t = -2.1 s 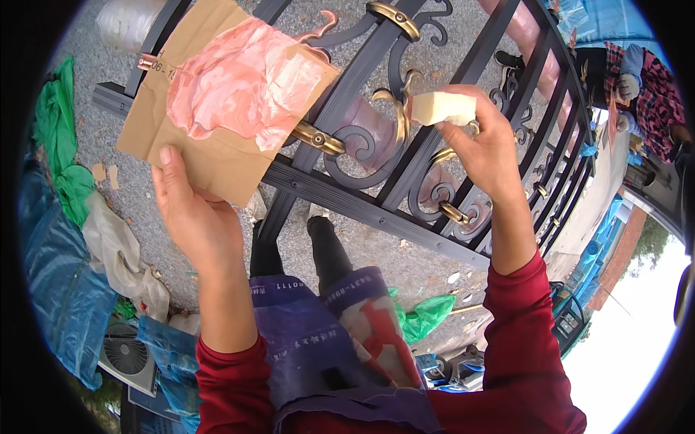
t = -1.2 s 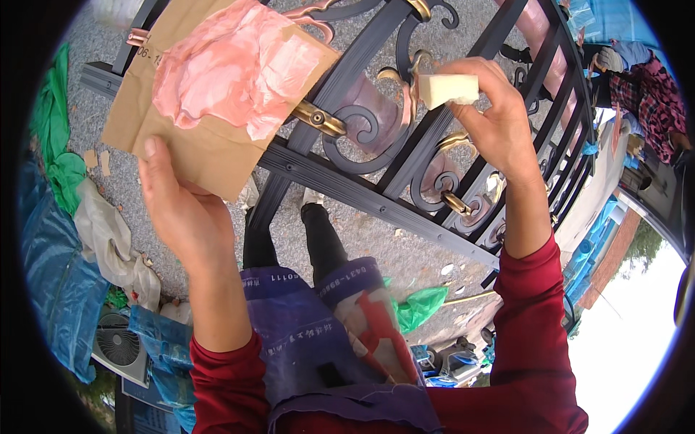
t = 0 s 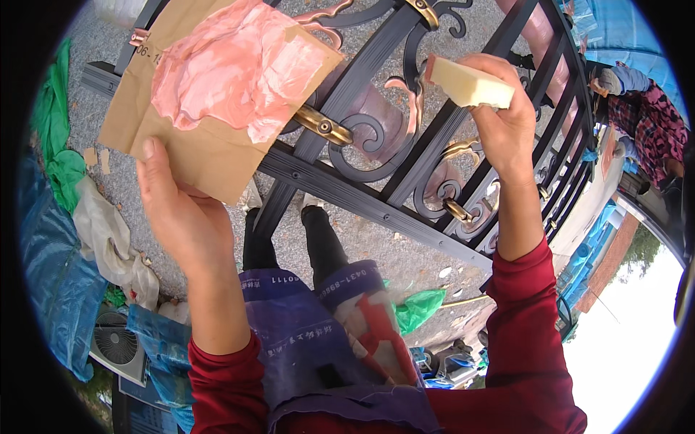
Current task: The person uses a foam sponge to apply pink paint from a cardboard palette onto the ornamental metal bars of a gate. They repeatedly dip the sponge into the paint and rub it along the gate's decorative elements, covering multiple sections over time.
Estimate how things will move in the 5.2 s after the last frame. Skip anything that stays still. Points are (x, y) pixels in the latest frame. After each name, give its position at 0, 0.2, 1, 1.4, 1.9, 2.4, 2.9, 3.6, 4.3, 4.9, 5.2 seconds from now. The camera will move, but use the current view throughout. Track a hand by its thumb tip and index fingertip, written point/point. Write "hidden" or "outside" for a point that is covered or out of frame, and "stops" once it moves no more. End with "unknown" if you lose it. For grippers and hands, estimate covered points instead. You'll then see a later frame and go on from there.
cardboard palette with pink paint: (219, 87) (223, 87) (237, 85) (240, 85) (249, 81) (254, 74) (261, 72) (265, 62) (278, 47) (362, 32) (370, 26)
pale yellow foam sponge: (468, 84) (466, 98) (455, 112) (461, 119) (448, 98) (461, 86) (464, 67) (471, 44) (452, 42) (489, 73) (472, 43)
left hand: (149, 145)/(157, 121) (150, 142)/(160, 119) (164, 138)/(174, 116) (164, 138)/(174, 115) (173, 131)/(181, 108) (176, 122)/(183, 102) (183, 117)/(189, 99) (184, 107)/(196, 90) (193, 90)/(199, 76) (301, 49)/(296, 35) (314, 39)/(312, 28)
right hand: (463, 95)/(464, 67) (459, 115)/(467, 88) (457, 115)/(446, 95) (459, 118)/(451, 101) (454, 101)/(448, 81) (456, 97)/(460, 78) (465, 83)/(469, 60) (466, 61)/(474, 54) (457, 72)/(467, 63) (491, 85)/(488, 47) (477, 59)/(471, 31)

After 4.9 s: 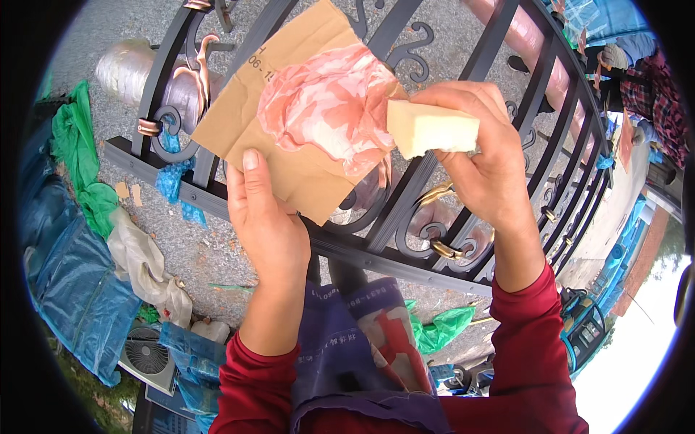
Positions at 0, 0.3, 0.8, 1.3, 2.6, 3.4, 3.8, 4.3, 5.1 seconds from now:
cardboard palette with pink paint: (304, 114) (309, 106) (294, 97) (199, 107) (201, 120) (198, 119) (209, 120) (270, 110) (290, 112)
pale yellow foam sponge: (431, 127) (410, 98) (394, 118) (401, 35) (366, 30) (407, 36) (438, 71) (449, 82) (421, 90)
left hand: (248, 153)/(253, 126) (257, 140)/(266, 115) (242, 129)/(259, 108) (152, 163)/(161, 141) (154, 178)/(161, 158) (153, 182)/(162, 161) (164, 180)/(171, 160) (216, 157)/(224, 136) (236, 159)/(243, 137)
right hand: (440, 136)/(423, 101) (420, 113)/(405, 85) (418, 120)/(392, 94) (417, 41)/(388, 21) (382, 21)/(357, 21) (420, 38)/(384, 28) (439, 64)/(412, 48) (444, 90)/(424, 53) (430, 89)/(403, 69)

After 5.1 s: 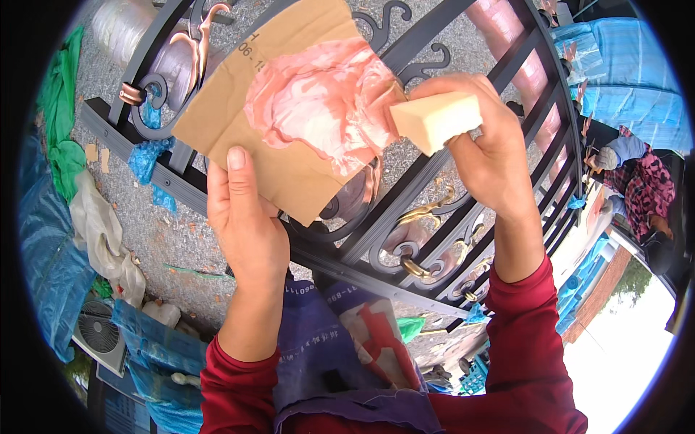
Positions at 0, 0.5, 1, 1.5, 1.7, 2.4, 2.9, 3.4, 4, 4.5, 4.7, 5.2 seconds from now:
cardboard palette with pink paint: (296, 111) (231, 100) (228, 98) (225, 99) (213, 109) (192, 120) (196, 117) (202, 115) (201, 115) (198, 119) (202, 118) (191, 130)
pale yellow foam sponge: (437, 119) (432, 90) (451, 105) (397, 99) (433, 80) (436, 56) (432, 65) (413, 72) (439, 106) (449, 107) (428, 96) (458, 71)
left hand: (232, 152)/(238, 127) (166, 156)/(173, 129) (164, 157)/(173, 134) (161, 157)/(168, 132) (154, 165)/(161, 139) (135, 178)/(141, 152) (138, 177)/(147, 152) (142, 179)/(147, 156) (141, 181)/(149, 156) (142, 187)/(149, 162) (145, 189)/(153, 163) (141, 201)/(146, 173)
right hand: (443, 120)/(425, 96) (447, 89)/(428, 67) (448, 109)/(441, 82) (427, 87)/(398, 69) (444, 75)/(411, 56) (440, 60)/(411, 40) (441, 65)/(416, 49) (433, 66)/(411, 51) (448, 108)/(435, 83) (450, 106)/(437, 83) (444, 100)/(426, 75) (461, 74)/(440, 49)

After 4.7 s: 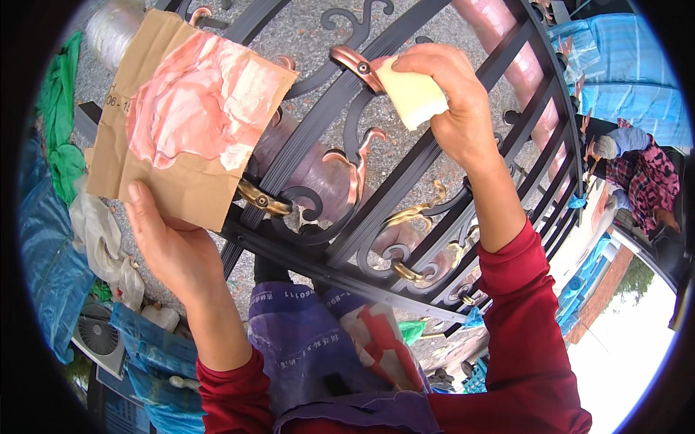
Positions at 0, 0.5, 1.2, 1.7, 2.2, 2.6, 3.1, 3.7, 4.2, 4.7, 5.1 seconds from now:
cardboard palette with pink paint: (187, 122) (177, 133) (166, 147) (147, 169) (132, 209) (134, 219) (196, 239) (223, 246) (168, 253) (171, 265) (169, 270)
pale yellow foam sponge: (412, 91) (440, 63) (368, 3) (388, 17) (265, 40) (283, 29) (270, 250) (264, 244) (310, 165) (238, 184) (245, 167)
left hand: (132, 191)/(141, 167) (128, 203)/(135, 176) (128, 221)/(132, 195) (118, 238)/(123, 210) (113, 271)/(116, 245) (118, 277)/(120, 252) (178, 279)/(183, 246) (197, 287)/(202, 258) (157, 303)/(153, 280) (162, 313)/(158, 289) (161, 318)/(158, 294)
right hand: (429, 94)/(407, 69) (445, 67)/(418, 40) (386, 10)/(364, 6) (390, 36)/(376, 10) (288, 52)/(281, 30) (284, 67)/(286, 34) (288, 250)/(244, 235) (292, 249)/(262, 238) (322, 169)/(288, 156) (256, 171)/(232, 168) (262, 160)/(238, 160)

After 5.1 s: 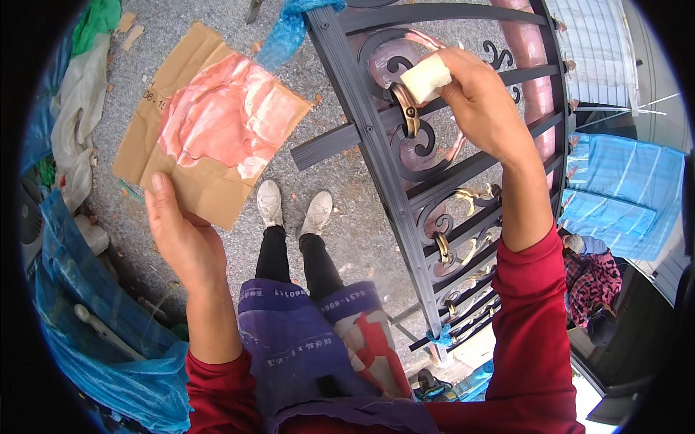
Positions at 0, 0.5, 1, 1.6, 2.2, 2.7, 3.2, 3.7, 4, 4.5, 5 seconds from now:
cardboard palette with pink paint: (212, 126) (223, 120) (225, 116) (232, 115) (240, 123) (335, 146) (325, 153) (256, 149) (257, 151) (262, 149) (253, 143)
pale yellow foam sponge: (425, 78) (409, 84) (431, 88) (431, 68) (476, 102) (432, 174) (427, 194) (425, 142) (414, 130) (436, 118) (442, 139)
left hand: (155, 178)/(161, 153) (164, 170)/(170, 146) (165, 164)/(171, 143) (171, 164)/(176, 143) (179, 172)/(186, 146) (288, 180)/(291, 150) (266, 184)/(274, 158) (199, 197)/(201, 168) (200, 199)/(203, 171) (204, 193)/(203, 165) (196, 191)/(198, 164)
right hand: (443, 83)/(430, 69) (427, 83)/(412, 73) (440, 88)/(426, 76) (445, 83)/(429, 59) (473, 115)/(467, 92) (442, 177)/(435, 152) (440, 193)/(428, 178) (448, 131)/(430, 119) (439, 125)/(419, 113) (449, 118)/(436, 104) (457, 140)/(440, 122)

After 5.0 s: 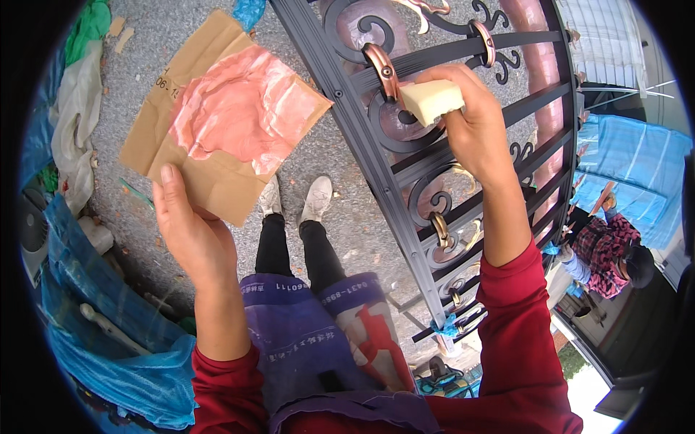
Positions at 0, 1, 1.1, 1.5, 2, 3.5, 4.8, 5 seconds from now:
cardboard palette with pink paint: (224, 118) (225, 113) (220, 114) (225, 112) (215, 115) outside hidden hidden
pale yellow foam sponge: (431, 101) (446, 110) (458, 106) (420, 64) (412, 54) (473, 292) (463, 118) (471, 119)
left hand: (164, 170)/(171, 145) (162, 164)/(169, 139) (159, 166)/(168, 142) (163, 162)/(172, 138) (156, 167)/(164, 142) (82, 85)/(150, 17) unknown
right hand: (449, 102)/(426, 80) (449, 115)/(444, 89) (465, 116)/(453, 83) (438, 65)/(414, 45) (433, 51)/(417, 34) (466, 301)/(472, 282) (451, 118)/(457, 130) (457, 120)/(462, 133)

